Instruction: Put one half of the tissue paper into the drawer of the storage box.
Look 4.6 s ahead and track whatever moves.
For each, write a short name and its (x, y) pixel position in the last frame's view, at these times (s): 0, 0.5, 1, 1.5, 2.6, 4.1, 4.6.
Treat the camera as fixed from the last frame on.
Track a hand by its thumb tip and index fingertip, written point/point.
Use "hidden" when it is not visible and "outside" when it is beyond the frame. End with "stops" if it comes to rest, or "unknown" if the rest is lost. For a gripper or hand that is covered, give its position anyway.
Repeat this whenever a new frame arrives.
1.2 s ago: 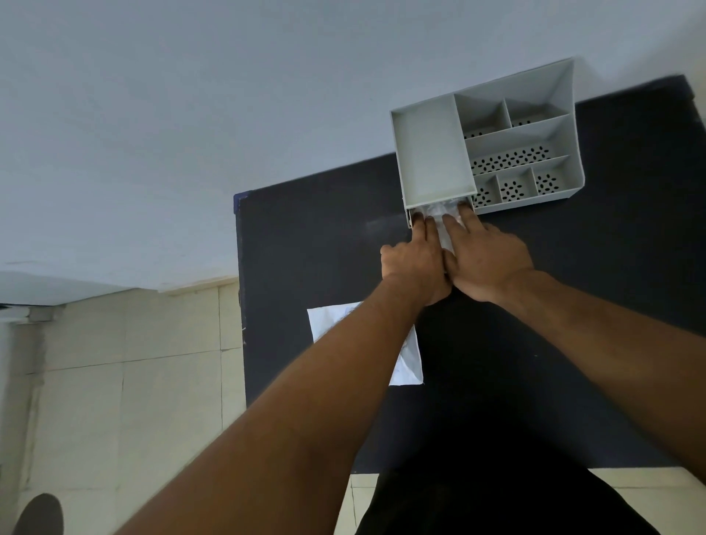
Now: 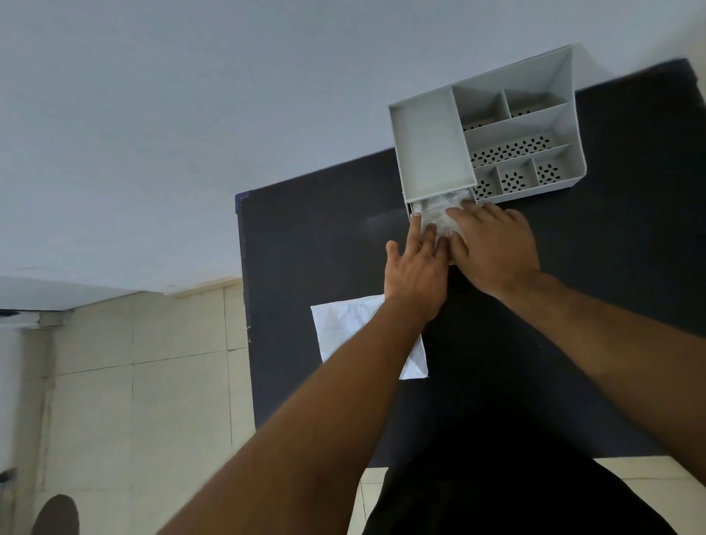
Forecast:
small grey plastic drawer: (442, 229) (442, 229) (442, 229) (442, 229) (442, 219) (443, 211) (446, 212)
left hand: (442, 267)/(438, 235) (439, 257)/(436, 214) (447, 272)/(446, 222) (444, 277)/(436, 230) (438, 252)/(432, 217) (436, 241)/(449, 195) (420, 254)/(432, 215)
right hand: (455, 234)/(455, 212) (455, 275)/(463, 231) (454, 269)/(459, 221) (454, 259)/(457, 213) (457, 250)/(447, 208) (463, 239)/(457, 197) (460, 231)/(455, 195)

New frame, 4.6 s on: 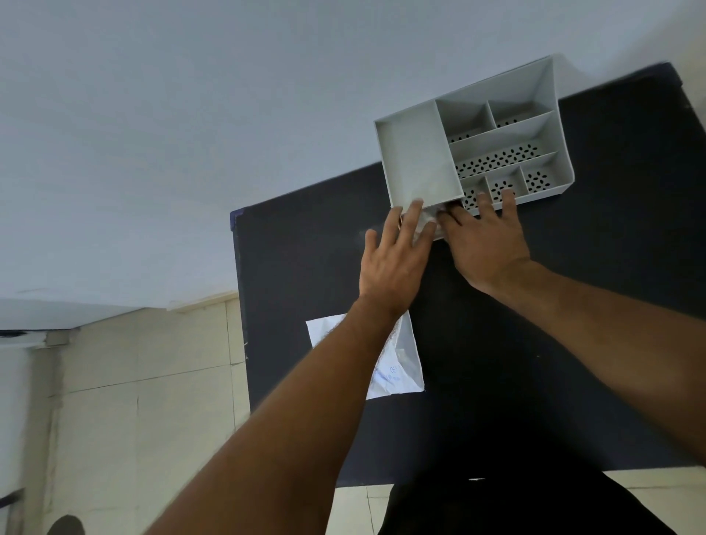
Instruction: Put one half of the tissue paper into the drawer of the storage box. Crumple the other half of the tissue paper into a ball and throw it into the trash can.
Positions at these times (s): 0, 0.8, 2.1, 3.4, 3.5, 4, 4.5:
white tissue half with bluish marks: (388, 357) (388, 357) (368, 380) outside outside outside (105, 452)
left hand: (410, 266)/(421, 227) (404, 232)/(416, 192) (378, 401)/(368, 375) outside outside outside (100, 457)/(115, 441)
right hand: (449, 242)/(443, 206) (451, 220)/(444, 198) (364, 372)/(371, 360) outside outside outside (130, 443)/(117, 445)

